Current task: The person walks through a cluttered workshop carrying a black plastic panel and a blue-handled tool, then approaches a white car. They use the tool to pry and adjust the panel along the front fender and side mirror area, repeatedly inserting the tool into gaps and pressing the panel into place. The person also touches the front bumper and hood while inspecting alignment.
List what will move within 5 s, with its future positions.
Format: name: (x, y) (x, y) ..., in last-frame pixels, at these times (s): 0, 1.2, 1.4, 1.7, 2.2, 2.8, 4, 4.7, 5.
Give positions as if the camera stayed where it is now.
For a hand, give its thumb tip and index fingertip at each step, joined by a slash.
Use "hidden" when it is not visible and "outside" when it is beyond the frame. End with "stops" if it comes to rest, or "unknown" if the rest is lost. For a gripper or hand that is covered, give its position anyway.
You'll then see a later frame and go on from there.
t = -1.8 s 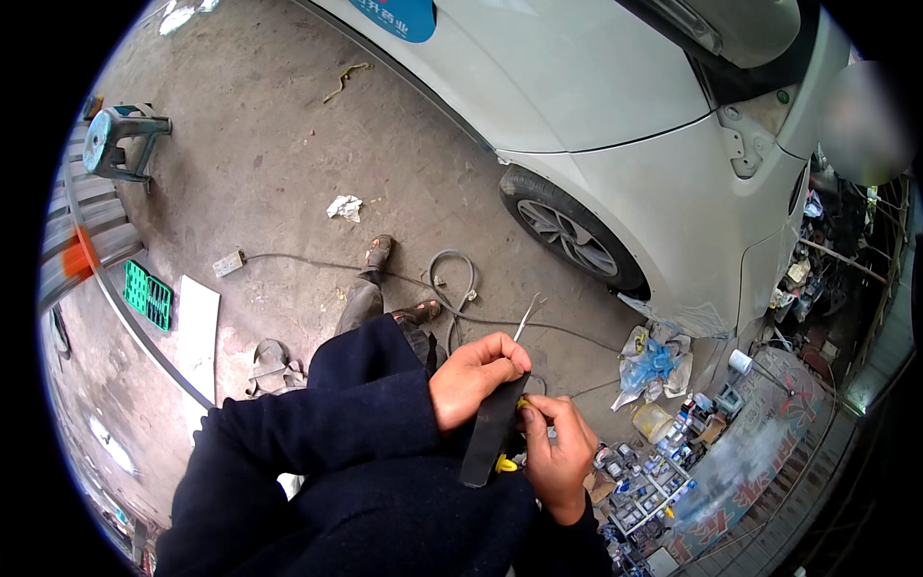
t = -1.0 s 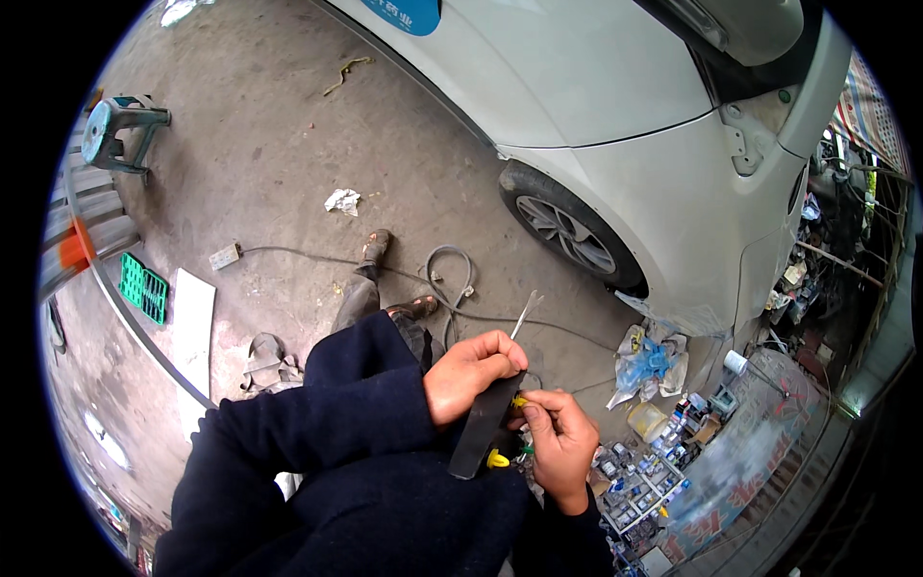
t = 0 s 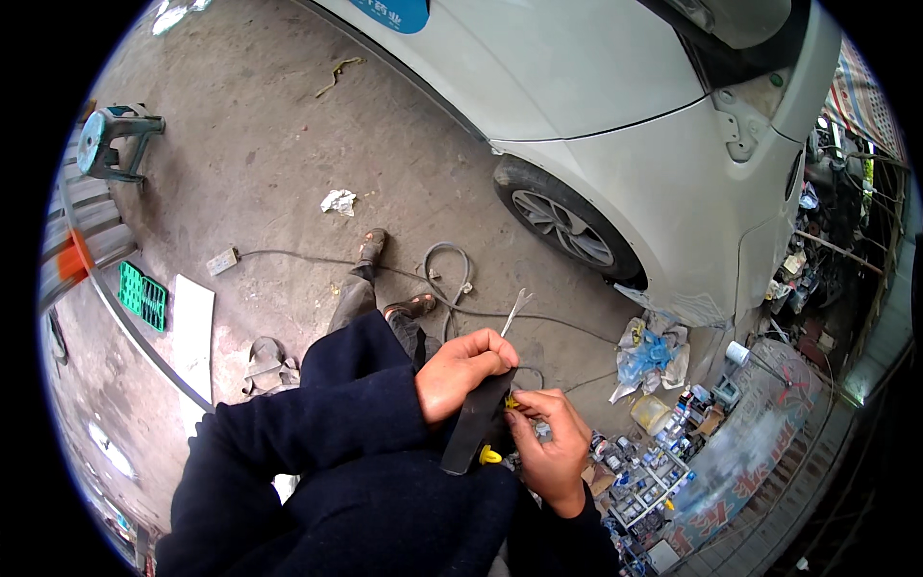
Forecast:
black triangular plastic trim panel: (477, 420) (489, 429) (483, 432) (479, 434) (479, 447) (473, 462) (441, 475) (450, 503) (453, 520)
blue-handled pry tool: (503, 332) (508, 335) (502, 335) (490, 364) (506, 369) (503, 384) (476, 386) (440, 476) (440, 486)
left hand: (506, 362)/(515, 362) (513, 368)/(520, 369) (508, 368)/(515, 367) (512, 358)/(516, 366) (527, 382)/(520, 388) (525, 401)/(515, 406) (495, 415)/(488, 421) (472, 453)/(474, 459) (466, 472)/(472, 470)
right hand: (510, 411)/(520, 394) (516, 407)/(526, 398) (511, 408)/(521, 399) (511, 407)/(518, 394) (513, 422)/(525, 413) (501, 442)/(517, 434) (469, 451)/(482, 443) (468, 484)/(483, 474) (469, 502)/(490, 492)

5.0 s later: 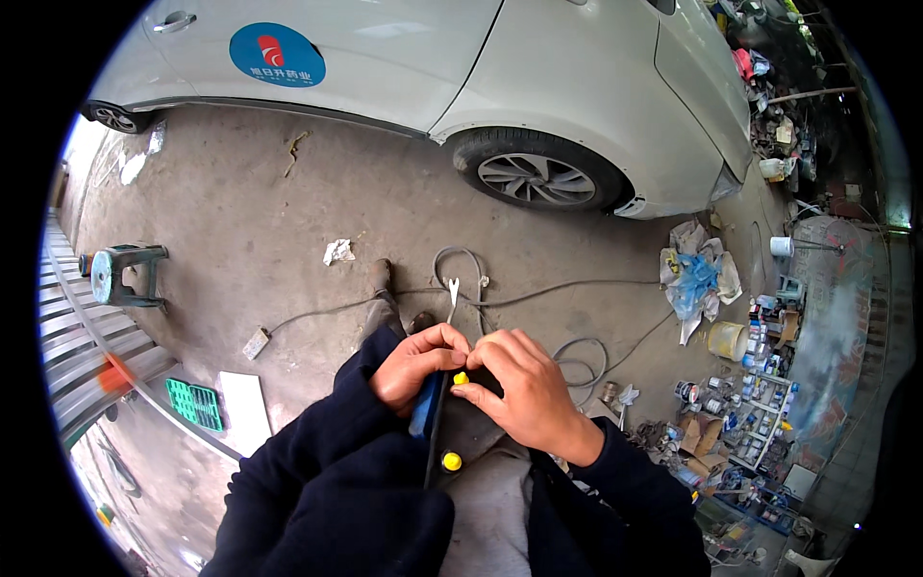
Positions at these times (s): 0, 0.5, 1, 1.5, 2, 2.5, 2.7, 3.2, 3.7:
black triangular plastic trim panel: (459, 423) (457, 424) (478, 366) (489, 341) (512, 320) (521, 313) (524, 314) (510, 321) (502, 331)
blue-handled pry tool: (433, 384) (430, 359) (425, 325) (428, 311) (444, 307) (458, 309) (459, 308) (452, 316) (448, 324)
left hand: (458, 357)/(464, 353) (455, 375)/(459, 370) (447, 338)/(449, 340) (452, 325)/(455, 322) (472, 321)/(475, 316) (496, 324)/(490, 318) (498, 324)/(490, 318) (491, 329)/(480, 328) (481, 331)/(489, 308)
right hand: (462, 383)/(480, 359) (460, 387)/(474, 365) (544, 295)/(558, 269) (542, 275)/(538, 260) (602, 241)/(541, 241) (611, 229)/(553, 244) (612, 226)/(554, 243) (592, 222)/(530, 242) (594, 230)/(530, 248)

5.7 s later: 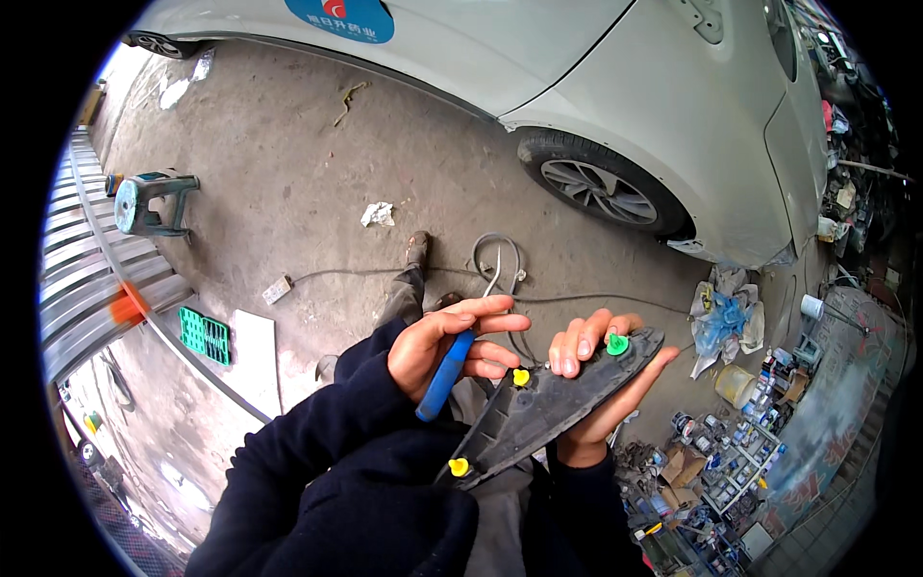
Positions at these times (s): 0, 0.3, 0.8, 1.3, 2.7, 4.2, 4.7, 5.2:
black triangular plastic trim panel: (539, 410) (528, 403) (493, 325) (512, 244) (648, 46) (707, 21) (706, 22) (689, 51)
blue-handled pry tool: (460, 351) (443, 341) hidden hidden (689, 48) (693, 1) (692, 2) (688, 14)
left hand: (467, 313)/(506, 300) (452, 317)/(485, 286) (492, 292)/(514, 312) (500, 190)/(526, 227) (614, 16)/(618, 20) outside/(703, 1) outside (695, 7)/(691, 18)
right hand: (680, 350)/(616, 337) (670, 344)/(601, 335) (606, 247)/(536, 247) (535, 222)/(557, 187) (699, 68)/(684, 67) (690, 56)/(692, 52) (676, 51)/(682, 41) (685, 18)/(683, 28)

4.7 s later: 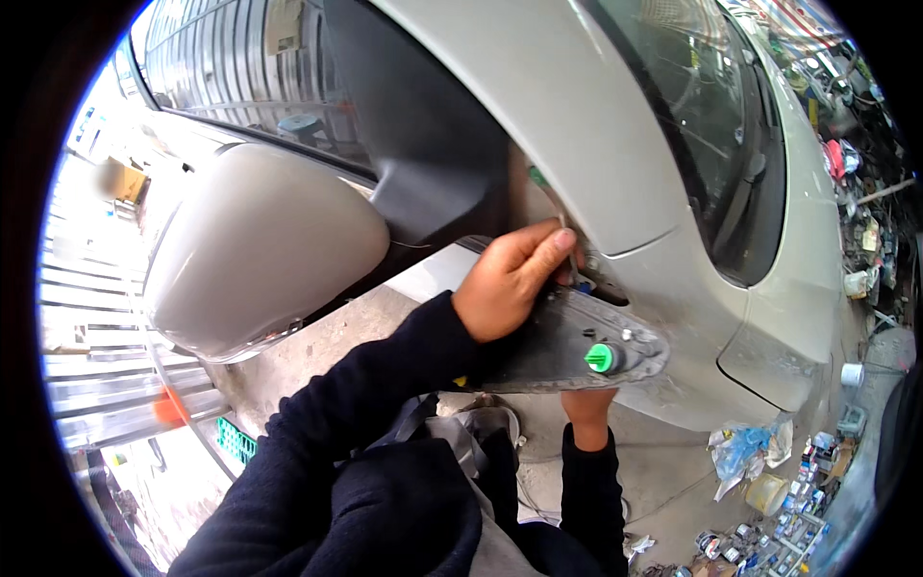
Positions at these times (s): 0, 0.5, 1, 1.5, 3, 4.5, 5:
black triangular plastic trim panel: (560, 346) (536, 390) (537, 403) (531, 408) (501, 410) (481, 383) (449, 349)
blue-handled pry tool: (574, 270) (567, 293) (569, 290) (589, 285) (577, 286) (553, 309) (508, 312)
left hand: (570, 235)/(578, 266) (563, 299)/(575, 295) (566, 312)/(575, 309) (564, 323)/(576, 306) (530, 330)/(544, 316) (534, 300)/(561, 302) (509, 276)/(516, 297)
right hand: (554, 350)/(568, 326) (558, 308)/(570, 305) (553, 296)/(564, 298) (576, 296)/(576, 309) (555, 279)/(565, 298) (530, 309)/(541, 304) (562, 312)/(574, 316)

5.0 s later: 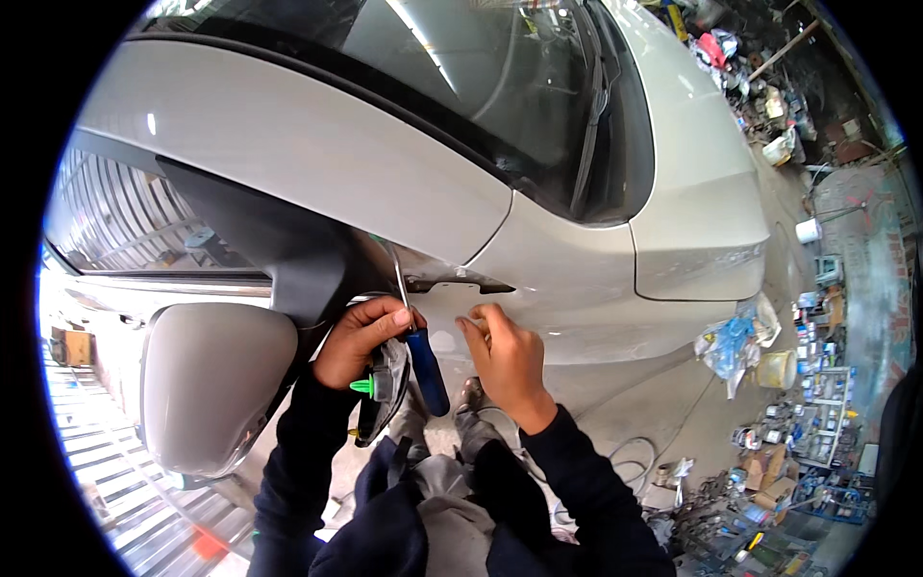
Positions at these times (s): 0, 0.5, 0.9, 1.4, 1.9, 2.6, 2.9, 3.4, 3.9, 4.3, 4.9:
black triangular plastic trim panel: (382, 389) (390, 381) (384, 381) (342, 374) (331, 368) (342, 372) (339, 370) (355, 374) (389, 381) (373, 379) (362, 402)
blue-handled pry tool: (415, 340) (433, 337) (434, 334) (406, 337) (398, 331) (412, 333) (410, 331) (415, 333) (450, 320) (440, 312) (438, 315)
left hand: (402, 312)/(418, 326) (417, 307)/(431, 325) (417, 300)/(423, 319) (373, 287)/(400, 304) (365, 281)/(394, 300) (381, 286)/(409, 305) (380, 286)/(403, 303) (384, 293)/(404, 307) (419, 295)/(437, 302) (392, 292)/(409, 291) (378, 305)/(377, 259)
right hand: (465, 319)/(477, 318) (468, 290)/(485, 306) (468, 293)/(485, 305) (601, 384)/(620, 380) (444, 387)/(487, 366) (448, 378)/(491, 352) (443, 386)/(480, 357) (485, 377)/(462, 360) (459, 336)/(444, 347) (449, 326)/(437, 352) (435, 330)/(448, 328)

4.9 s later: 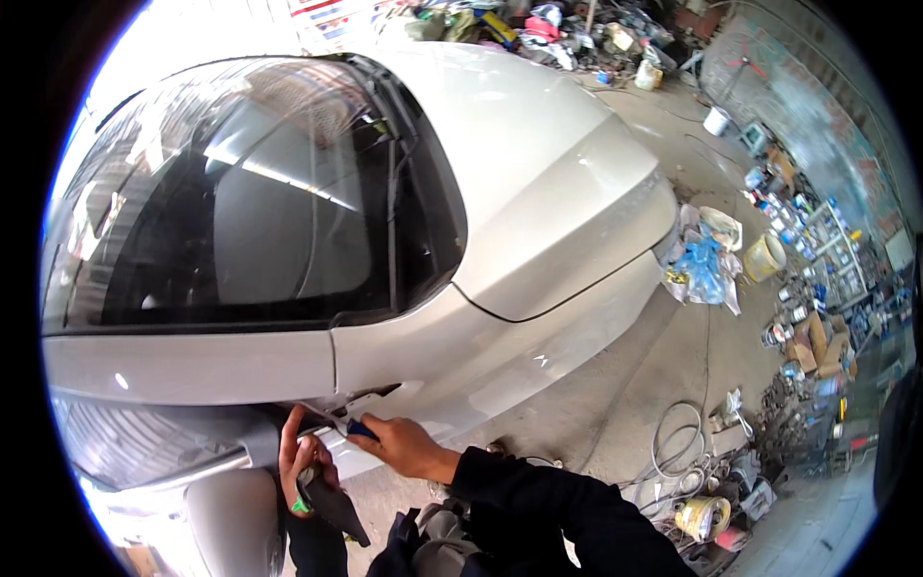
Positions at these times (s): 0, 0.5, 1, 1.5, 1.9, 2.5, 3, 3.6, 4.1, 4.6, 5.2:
black triangular plastic trim panel: (330, 505) (355, 486) (364, 467) (363, 475) (344, 482) (348, 502) (352, 502) (378, 510) (395, 503) (414, 499) hidden
blue-handled pry tool: (355, 427) (360, 435) (351, 419) (366, 423) (350, 444) (320, 459) (301, 469) (282, 463) (249, 464) (272, 487) (246, 463)
left hand: (305, 439)/(297, 409) (328, 426)/(342, 413) (329, 409)/(348, 411) (332, 416)/(345, 416) (316, 422)/(332, 424) (313, 442)/(314, 409) (313, 444)/(316, 409) (357, 465)/(372, 451) (378, 464)/(393, 454) (395, 463)/(408, 457) unknown
right hand: (354, 439)/(370, 432) (364, 446)/(380, 438) (375, 432)/(380, 449) (393, 440)/(376, 420) (367, 473)/(355, 434) (357, 498)/(320, 468) (333, 505)/(300, 473) (304, 496)/(282, 468) (273, 491)/(239, 464) (301, 526)/(261, 498) (265, 484)/(235, 462)

